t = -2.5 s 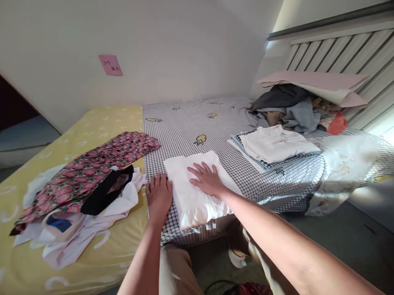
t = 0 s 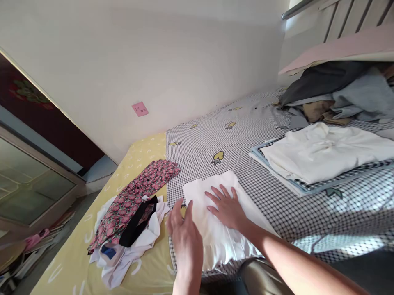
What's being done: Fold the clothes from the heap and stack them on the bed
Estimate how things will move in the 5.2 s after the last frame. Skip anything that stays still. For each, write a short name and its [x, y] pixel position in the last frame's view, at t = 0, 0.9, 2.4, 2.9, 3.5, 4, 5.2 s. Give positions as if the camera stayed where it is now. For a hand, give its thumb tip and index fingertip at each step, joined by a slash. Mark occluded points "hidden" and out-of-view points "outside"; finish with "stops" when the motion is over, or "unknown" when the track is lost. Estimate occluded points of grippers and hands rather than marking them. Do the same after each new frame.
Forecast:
white button-up shirt: [223, 221] [225, 216] [226, 212] [226, 212] [226, 212] [222, 215] [220, 218]
left hand: [184, 219]/[189, 202] [203, 205]/[198, 193] [204, 204]/[197, 193] [204, 204]/[197, 193] [204, 205]/[198, 194] [204, 207]/[199, 195] [200, 268]/[200, 263]
right hand: [207, 205]/[205, 193] [234, 187]/[229, 177] [242, 178]/[237, 180] [241, 180]/[236, 181] [242, 180]/[235, 176] [211, 208]/[206, 197] unknown

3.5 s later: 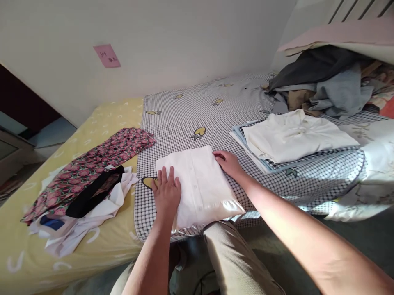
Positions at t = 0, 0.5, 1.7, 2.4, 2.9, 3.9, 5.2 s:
white button-up shirt: [197, 186] [193, 188] [189, 190] [190, 190] stops
left hand: [175, 178]/[171, 167] [176, 181]/[172, 169] [162, 235]/[164, 230] [158, 224]/[168, 233] [160, 223]/[167, 227] [161, 223]/[169, 226] [145, 231]/[154, 241]
right hand: [218, 157]/[212, 153] [183, 182]/[179, 171] unknown

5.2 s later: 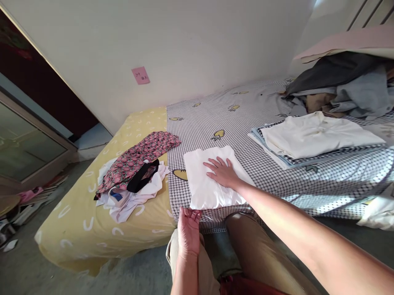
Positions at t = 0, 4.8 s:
white button-up shirt: [216, 177] [303, 130]
right hand: [207, 172]/[204, 163] [351, 130]/[351, 122]

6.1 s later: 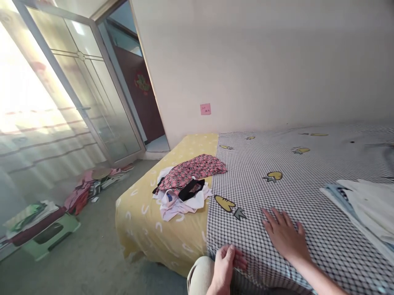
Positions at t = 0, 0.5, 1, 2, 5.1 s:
pink floral top with black trim: [190, 175] [190, 175] [195, 170] [227, 202] [252, 234]
left hand: [233, 242]/[241, 255] [182, 196]/[171, 191] [185, 168]/[186, 171] [222, 212]/[222, 202] [252, 190]/[256, 193]

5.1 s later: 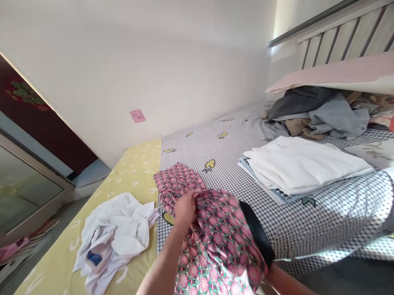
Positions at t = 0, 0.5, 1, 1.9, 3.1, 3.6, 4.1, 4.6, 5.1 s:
pink floral top with black trim: [209, 234] [191, 239] [181, 211] [205, 239] [210, 223] [215, 238] [207, 218] [199, 206] [202, 203]
left hand: [192, 196]/[198, 196] [149, 220]/[161, 208] [87, 231]/[100, 207] [107, 198]/[116, 185] [172, 288]/[170, 287] unknown

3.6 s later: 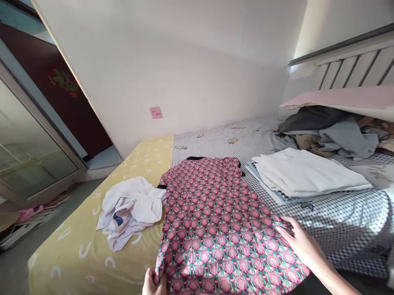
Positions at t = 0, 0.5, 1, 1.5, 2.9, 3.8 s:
pink floral top with black trim: [217, 225] [213, 204] [205, 197] [207, 195] [208, 197] [216, 213]
right hand: [280, 226]/[280, 222] [212, 204]/[207, 193] [225, 176]/[227, 171] [235, 170]/[236, 165] [212, 172]/[212, 168] [241, 199]/[238, 189]

